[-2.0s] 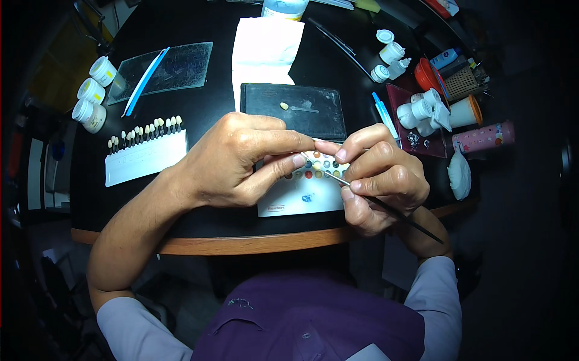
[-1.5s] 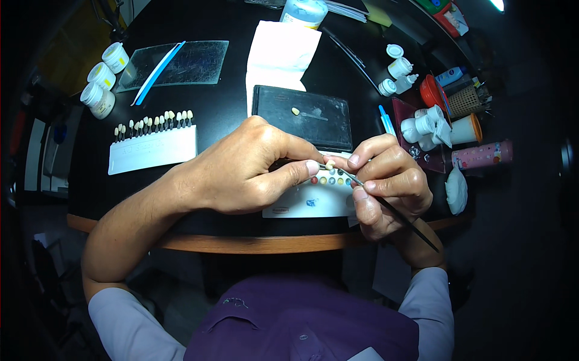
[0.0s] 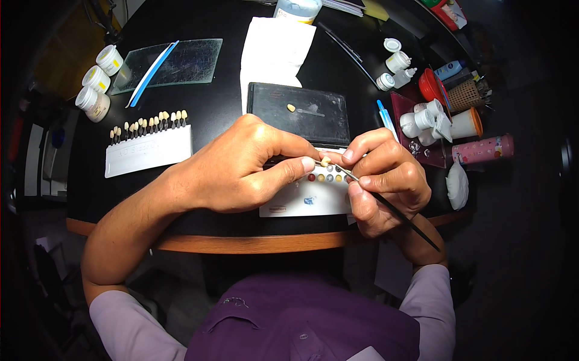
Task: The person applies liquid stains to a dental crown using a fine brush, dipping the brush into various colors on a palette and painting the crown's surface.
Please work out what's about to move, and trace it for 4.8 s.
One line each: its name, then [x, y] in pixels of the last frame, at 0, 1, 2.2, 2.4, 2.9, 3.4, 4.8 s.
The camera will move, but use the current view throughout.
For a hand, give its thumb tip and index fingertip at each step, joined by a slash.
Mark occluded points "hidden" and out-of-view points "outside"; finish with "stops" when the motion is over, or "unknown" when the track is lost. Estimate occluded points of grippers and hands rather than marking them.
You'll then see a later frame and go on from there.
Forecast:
fine black-handled brush: [387, 205] [382, 210] [390, 216] [391, 215] [392, 209] [387, 204] [388, 204]
ivory dental crown: [326, 162] [321, 173] [323, 178] [321, 178] [324, 165] [327, 161] [327, 160]
left hand: [304, 163]/[316, 158] [305, 167]/[325, 154] [301, 171]/[324, 157] [298, 170]/[320, 156] [308, 167]/[313, 173] [314, 165]/[316, 177] [313, 163]/[310, 174]
right hand: [348, 176]/[362, 180] [349, 190]/[364, 194] [352, 191]/[367, 196] [354, 191]/[367, 195] [352, 180]/[366, 185] [351, 174]/[365, 180] [350, 173]/[363, 177]

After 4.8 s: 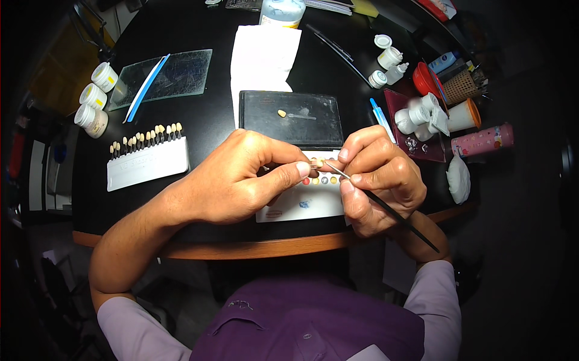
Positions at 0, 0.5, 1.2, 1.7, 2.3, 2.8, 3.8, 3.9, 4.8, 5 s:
fine black-handled brush: [382, 204] [382, 203] [383, 206] [384, 205] [388, 209] [388, 213] [388, 212] [389, 212] [394, 158] [383, 141]
ivory dental crown: [319, 163] [319, 162] [319, 162] [319, 162] [318, 173] [318, 174] [318, 176] [318, 177] [280, 121] [280, 111]
curved metal tweezers: [311, 166] [311, 166] [311, 166] [310, 165] [307, 165] [307, 165] [306, 166] [306, 167] [267, 115] [263, 104]
left hand: [304, 168]/[304, 178] [304, 167]/[304, 186] [306, 166]/[312, 183] [304, 169]/[307, 185] [300, 167]/[317, 157] [298, 171]/[319, 153] [295, 173]/[316, 155] [296, 173]/[317, 155] [264, 118]/[271, 109] [261, 116]/[268, 98]
right hand: [342, 175]/[354, 178] [344, 174]/[357, 177] [344, 175]/[357, 179] [346, 175]/[358, 178] [352, 191]/[359, 191] [348, 189]/[356, 190] [350, 187]/[358, 190] [351, 187]/[359, 191] [353, 127]/[360, 125] [343, 110]/[346, 109]

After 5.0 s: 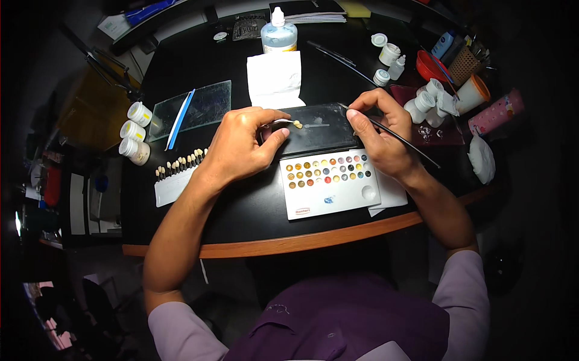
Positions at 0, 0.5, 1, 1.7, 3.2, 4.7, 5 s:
fine black-handled brush: [392, 134] [381, 133] [363, 143] [378, 136] [382, 134] [359, 177] [345, 183]
ivory dental crown: [298, 125] [299, 124] [297, 126] [296, 115] [298, 119] [302, 133] [312, 139]
curved metal tweezers: [282, 121] [286, 120] [284, 122] [283, 115] [284, 117] [288, 128] [295, 133]
single tooth shade tab on a clear stem: [311, 125] [311, 125] [308, 130] [312, 127] [310, 126] [324, 133] [323, 133]
left hand: [282, 131]/[286, 115] [290, 126]/[291, 115] [289, 126]/[290, 120] [282, 118]/[287, 106] [287, 119]/[288, 110] [283, 130]/[287, 117] [293, 136]/[293, 125]
right hand: [350, 113]/[353, 112] [347, 109]/[349, 109] [324, 133]/[329, 125] [333, 128]/[334, 126] [327, 128]/[331, 123] [341, 169]/[335, 161] [330, 173]/[324, 169]

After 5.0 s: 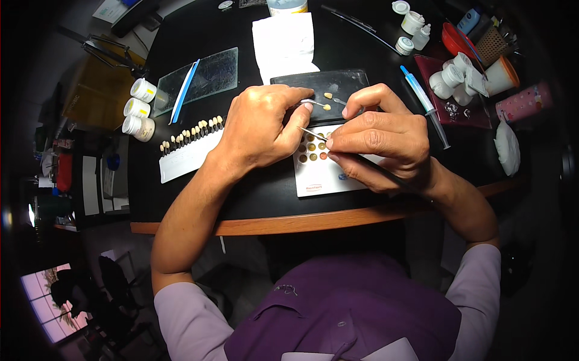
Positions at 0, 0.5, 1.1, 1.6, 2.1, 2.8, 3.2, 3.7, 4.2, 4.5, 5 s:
fine black-handled brush: [362, 160] [391, 142] [426, 97] [441, 99] [428, 82] [390, 131] [389, 134] [389, 133] [388, 133] [388, 133] [406, 128]
ivory dental crown: [327, 107] [318, 96] [302, 91] [298, 91] [297, 91] [306, 92] [305, 94] [306, 94] [306, 95] [307, 95] [320, 112]
curved metal tweezers: [308, 101] [300, 92] [283, 87] [279, 88] [278, 88] [286, 86] [285, 88] [286, 89] [286, 89] [286, 89] [308, 105]
left hand: [305, 104]/[306, 93] [294, 97]/[296, 84] [273, 92]/[280, 80] [272, 91]/[279, 80] [270, 91]/[277, 78] [271, 94]/[278, 81] [272, 95]/[280, 82] [271, 97]/[280, 82] [271, 97]/[279, 83] [272, 97]/[279, 82] [287, 107]/[306, 92]
right hand: [346, 147]/[338, 142] [356, 138]/[349, 130] [401, 109]/[397, 114] [423, 126]/[423, 128] [402, 111]/[410, 111] [351, 138]/[348, 130] [350, 137]/[348, 132] [354, 137]/[348, 133] [353, 137]/[348, 133] [350, 138]/[346, 132] [374, 128]/[364, 113]

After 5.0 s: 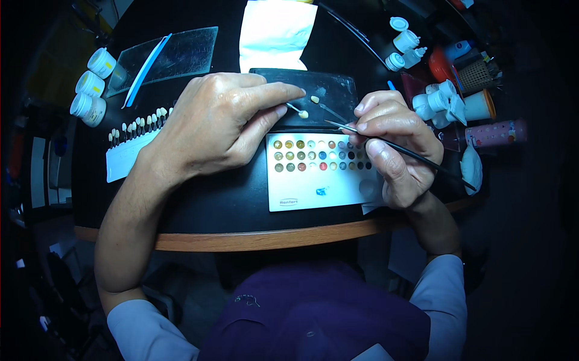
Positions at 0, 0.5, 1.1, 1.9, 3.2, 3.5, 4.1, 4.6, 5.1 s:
fine black-handled brush: [403, 150] [403, 176] [403, 201] stops
ivory dental crown: [303, 115] [320, 146] [330, 155] [328, 158] hidden [328, 158] stops
curved metal tweezers: [290, 106] [309, 136] [318, 145] [318, 147] hidden [318, 147] stops
left hand: [266, 104]/[290, 90] [287, 134]/[324, 118] [296, 143]/[329, 124] [294, 145]/[328, 125] unknown
right hand: [367, 144]/[360, 126] [365, 161]/[367, 152] [357, 174]/[374, 177] stops

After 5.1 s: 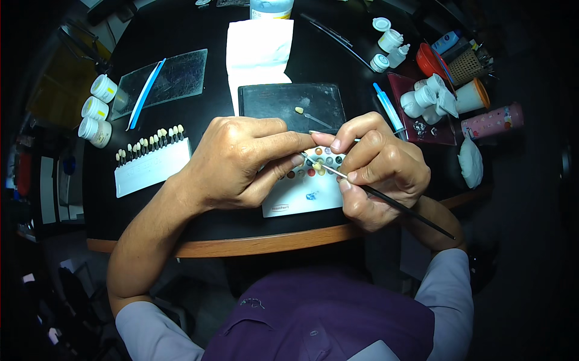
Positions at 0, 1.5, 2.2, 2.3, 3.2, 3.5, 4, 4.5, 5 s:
left hand: [287, 155]/[314, 137] [285, 157]/[313, 138] [291, 160]/[311, 142] [291, 160]/[310, 143] [291, 158]/[309, 143] [292, 160]/[313, 143] [293, 161]/[313, 142] [292, 159]/[313, 143] [290, 161]/[303, 144]

